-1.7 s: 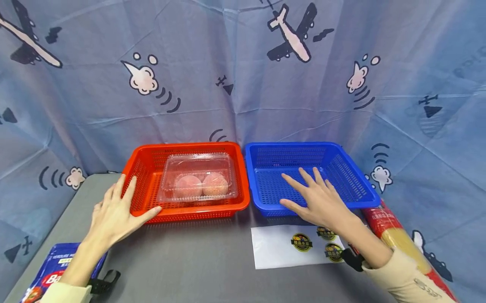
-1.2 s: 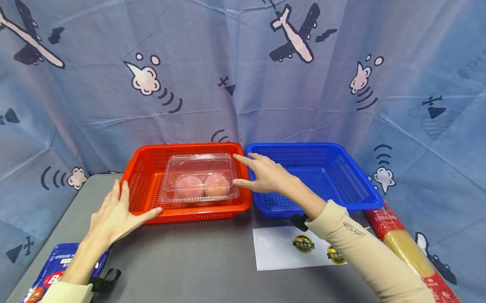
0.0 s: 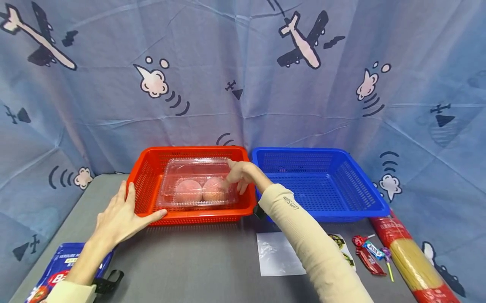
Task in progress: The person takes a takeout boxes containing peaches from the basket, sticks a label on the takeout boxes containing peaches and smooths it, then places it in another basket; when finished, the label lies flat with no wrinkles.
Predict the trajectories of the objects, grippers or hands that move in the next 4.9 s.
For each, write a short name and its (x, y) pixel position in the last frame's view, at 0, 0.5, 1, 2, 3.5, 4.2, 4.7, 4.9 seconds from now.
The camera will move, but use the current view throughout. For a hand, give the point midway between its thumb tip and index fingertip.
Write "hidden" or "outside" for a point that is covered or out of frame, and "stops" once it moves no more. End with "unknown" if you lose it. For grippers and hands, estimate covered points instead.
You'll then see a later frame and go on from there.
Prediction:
clear plastic box of peaches: (198, 183) (194, 181) (191, 181) (197, 173) (210, 261) stops
right hand: (233, 172) (231, 177) (229, 178) (234, 166) (266, 250) (261, 252) (259, 252) (262, 249)

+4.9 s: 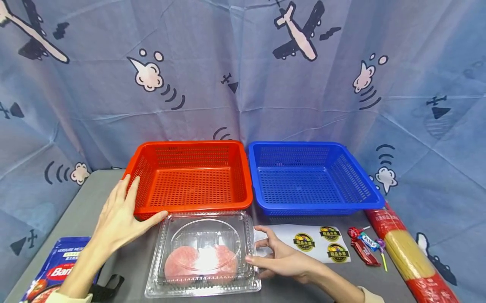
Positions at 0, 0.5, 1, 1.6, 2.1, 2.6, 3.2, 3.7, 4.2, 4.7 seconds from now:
round black and yellow label: (304, 242) (304, 242) (303, 242) (304, 243) (304, 243) (305, 243) (300, 240) (279, 236) (244, 232) (218, 232)
left hand: (161, 193) (185, 231) (201, 250) stops
right hand: (258, 242) (293, 240) (301, 246) (305, 248) (306, 247) (305, 246) (301, 243) (279, 235) (245, 231) (221, 237)

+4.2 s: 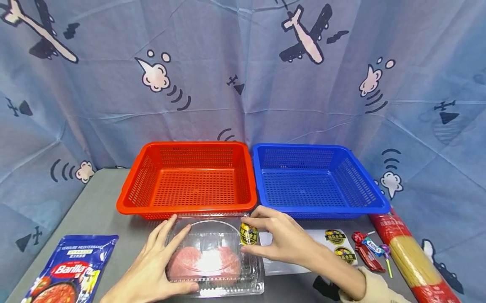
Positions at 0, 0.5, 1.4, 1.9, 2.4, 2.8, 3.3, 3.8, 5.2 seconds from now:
round black and yellow label: (249, 234) (223, 234) (206, 240) (207, 240) (204, 246) (204, 247) (204, 243) stops
right hand: (250, 233) (225, 238) (211, 245) (211, 242) (211, 244) (206, 246) (206, 249) (211, 246) (226, 246)

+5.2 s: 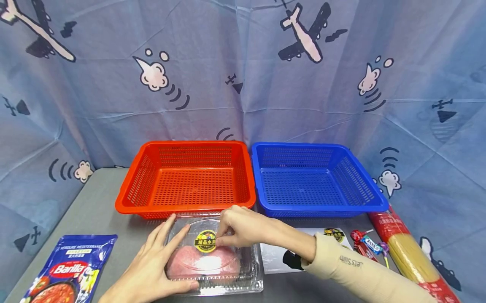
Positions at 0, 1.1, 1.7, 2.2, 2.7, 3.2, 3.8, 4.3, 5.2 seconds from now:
clear plastic box of peaches: (207, 255) (207, 255) (207, 255) (207, 255) (207, 254) (209, 256) (240, 267) (279, 201) (305, 176)
round black and yellow label: (206, 242) (206, 242) (206, 242) (206, 242) (207, 241) (209, 243) (239, 254) (274, 188) (309, 170)
left hand: (205, 251) (205, 252) (201, 249) (179, 230) (180, 239) (181, 242) (200, 246) (242, 190) (285, 167)
right hand: (226, 245) (222, 246) (241, 242) (314, 203) (367, 195) (373, 195) stops

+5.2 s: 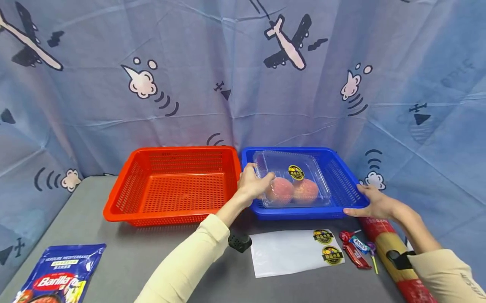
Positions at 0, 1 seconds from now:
left hand: (274, 170) (280, 177)

